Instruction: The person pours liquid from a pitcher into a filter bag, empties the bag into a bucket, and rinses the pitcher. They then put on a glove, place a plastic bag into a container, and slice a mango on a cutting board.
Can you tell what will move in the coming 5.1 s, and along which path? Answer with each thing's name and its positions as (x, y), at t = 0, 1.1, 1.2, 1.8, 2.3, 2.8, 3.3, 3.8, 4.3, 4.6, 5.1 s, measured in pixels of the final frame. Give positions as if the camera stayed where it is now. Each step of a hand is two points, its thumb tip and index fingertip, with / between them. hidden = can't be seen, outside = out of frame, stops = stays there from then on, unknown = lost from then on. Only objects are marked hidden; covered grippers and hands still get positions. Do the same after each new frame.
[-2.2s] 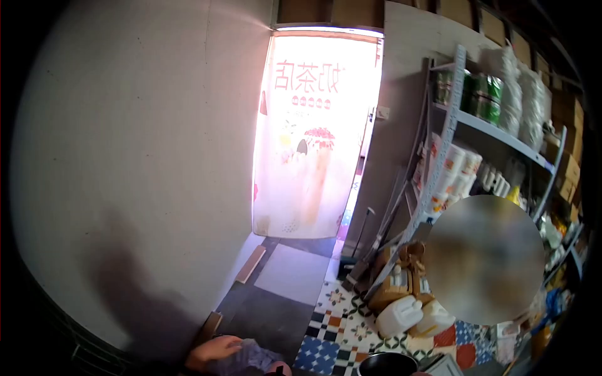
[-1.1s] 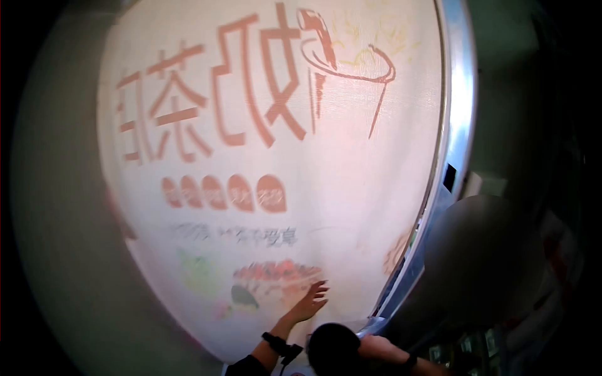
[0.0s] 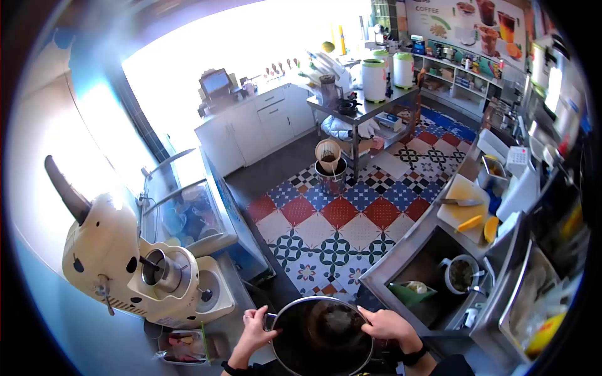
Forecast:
stainless steel pot with two handles: (322, 337) (304, 164) (306, 157) (312, 161) (308, 177) (305, 179) (311, 182) (316, 179) (329, 186) (333, 190) (332, 192)
cloth filter bag with wire handle: (327, 153) (327, 153) (327, 153) (327, 153) (329, 154) (330, 148) (326, 148) (319, 158) (327, 175) (330, 181) (329, 188)
left hand: (280, 333)/(267, 310) (278, 167)/(271, 163) (281, 159)/(275, 156) (299, 163)/(295, 162) (298, 175)/(292, 173) (294, 178)/(288, 176) (301, 182)/(296, 181) (307, 181)/(302, 181) (319, 188)/(315, 189) (318, 191)/(317, 192) (308, 183)/(308, 184)
right hand: (364, 326)/(360, 309) (353, 159)/(348, 172) (356, 139)/(351, 152) (341, 143)/(339, 145) (332, 164)/(331, 167) (336, 157)/(336, 158) (337, 150)/(337, 151) (335, 158)/(335, 157) (341, 176)/(343, 175) (343, 182)/(345, 183) (340, 189)/(342, 190)

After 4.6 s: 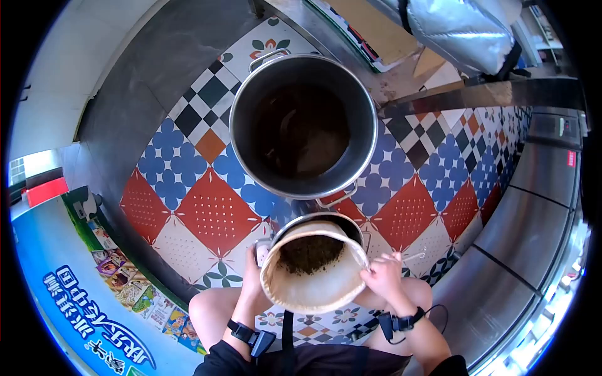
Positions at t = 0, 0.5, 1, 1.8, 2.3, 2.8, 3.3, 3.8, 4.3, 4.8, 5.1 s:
stainless steel pot with two handles: (315, 230) (310, 243) stops
cloth filter bag with wire handle: (314, 266) (303, 247) (293, 248) stops
left hand: (267, 258)/(260, 247) (242, 341)/(238, 328) (251, 372)/(246, 361) unknown
right hand: (364, 271)/(373, 276) (345, 255)/(350, 259) (332, 254)/(340, 248) (507, 351)/(502, 346) unknown

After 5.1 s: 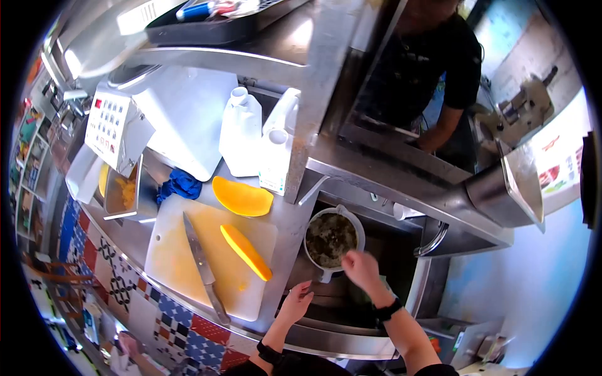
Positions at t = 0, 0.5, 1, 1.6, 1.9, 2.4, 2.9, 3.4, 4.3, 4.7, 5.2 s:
translucent plastic pitcher: (334, 240) (333, 241) (333, 254) (324, 356) outside outside outside outside outside outside outside
left hand: (313, 294)/(310, 282) (334, 281)/(329, 275) (329, 288)/(325, 285) outside outside unknown
right hand: (342, 259)/(348, 263) (343, 215)/(334, 205) (353, 230)/(346, 225) (385, 322)/(377, 312) outside outside outside outside outside outside outside

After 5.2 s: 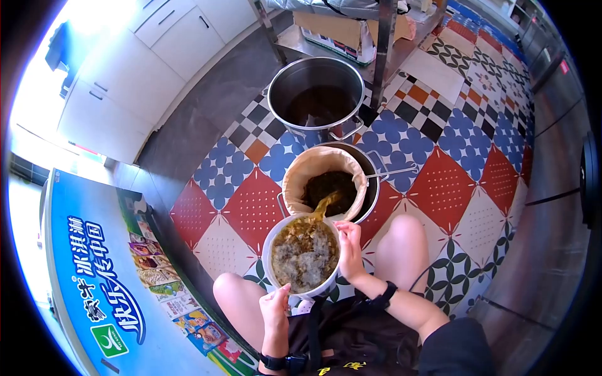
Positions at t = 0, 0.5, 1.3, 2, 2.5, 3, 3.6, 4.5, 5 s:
cloth filter bag with wire handle: (325, 184) (323, 185) (326, 197) (332, 200) (334, 203) (339, 205) (337, 208) stops
translucent plastic pitcher: (303, 254) (298, 253) (290, 256) (292, 248) (294, 256) (304, 256) (304, 252) (320, 223) (330, 229)
left hand: (286, 286)/(285, 301) (281, 280)/(282, 296) (264, 272)/(262, 289) (262, 245)/(256, 267) (270, 239)/(259, 265) (292, 230)/(273, 255) (305, 216)/(282, 242) (375, 221)/(354, 235) (387, 246)/(366, 252)
right hand: (342, 233)/(341, 226) (362, 185)/(370, 182) (355, 224)/(365, 222) (361, 230)/(365, 240) (363, 235)/(365, 244) (366, 236)/(368, 247) (368, 241)/(368, 251) (365, 250)/(363, 259) (368, 254)/(364, 258)

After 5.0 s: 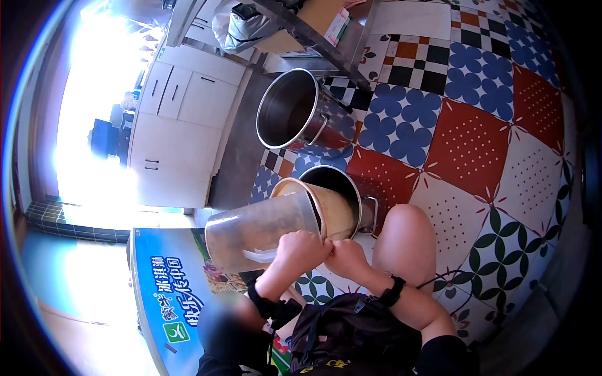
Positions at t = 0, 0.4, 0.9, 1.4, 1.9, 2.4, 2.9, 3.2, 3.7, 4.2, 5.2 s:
cloth filter bag with wire handle: (318, 211) (313, 213) (309, 217) (308, 216) (293, 218) (282, 214) (272, 212) (274, 206) (263, 210) (271, 216) (261, 205)
translucent plastic pitcher: (262, 232) (255, 233) (250, 231) (250, 227) (224, 240) (235, 240) (257, 258) (262, 249) (276, 255) stops
left hand: (330, 242)/(312, 249) (306, 261)/(300, 247) (313, 263)/(302, 251) (304, 273)/(296, 260) (252, 275)/(252, 257) (190, 277)/(206, 267) (214, 269)/(221, 266) (247, 271)/(254, 272) (264, 268)/(263, 269) (252, 228)/(256, 230) (225, 224)/(231, 231)
right hand: (322, 250)/(328, 254) (316, 254)/(323, 258) (309, 261)/(326, 261) (314, 265)/(325, 262) (315, 257)/(327, 255) (313, 249)/(321, 250) (300, 244)/(303, 245) (307, 232)/(310, 242) (286, 237)/(294, 250) (294, 241)/(310, 247) (306, 211)/(315, 217)

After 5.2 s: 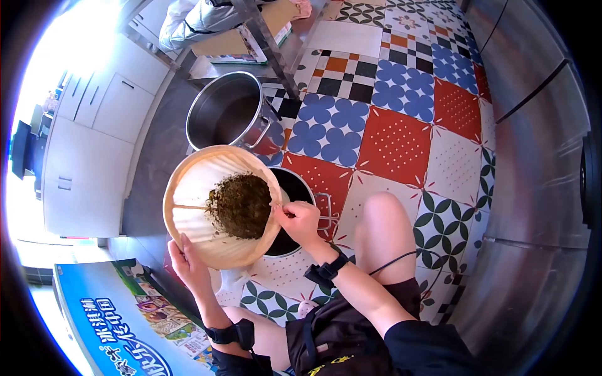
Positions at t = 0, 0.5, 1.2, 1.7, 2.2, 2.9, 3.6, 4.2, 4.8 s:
cloth filter bag with wire handle: (224, 207) (229, 206) (224, 215) (224, 216) (234, 220) stops
left hand: (182, 236)/(189, 245) (194, 238)/(197, 248) (191, 248)/(196, 254) (190, 252)/(194, 257) (203, 250)/(206, 253) (209, 254)/(211, 259) (211, 259)/(211, 261) (174, 291)/(173, 289) (180, 281)/(179, 276)
right hand: (275, 207)/(284, 214) (280, 204)/(287, 212) (275, 206)/(285, 215) (276, 209)/(286, 217) (278, 211)/(286, 218) (275, 210)/(283, 219) (269, 204)/(279, 209) (277, 189)/(278, 194) (295, 198)/(301, 195)

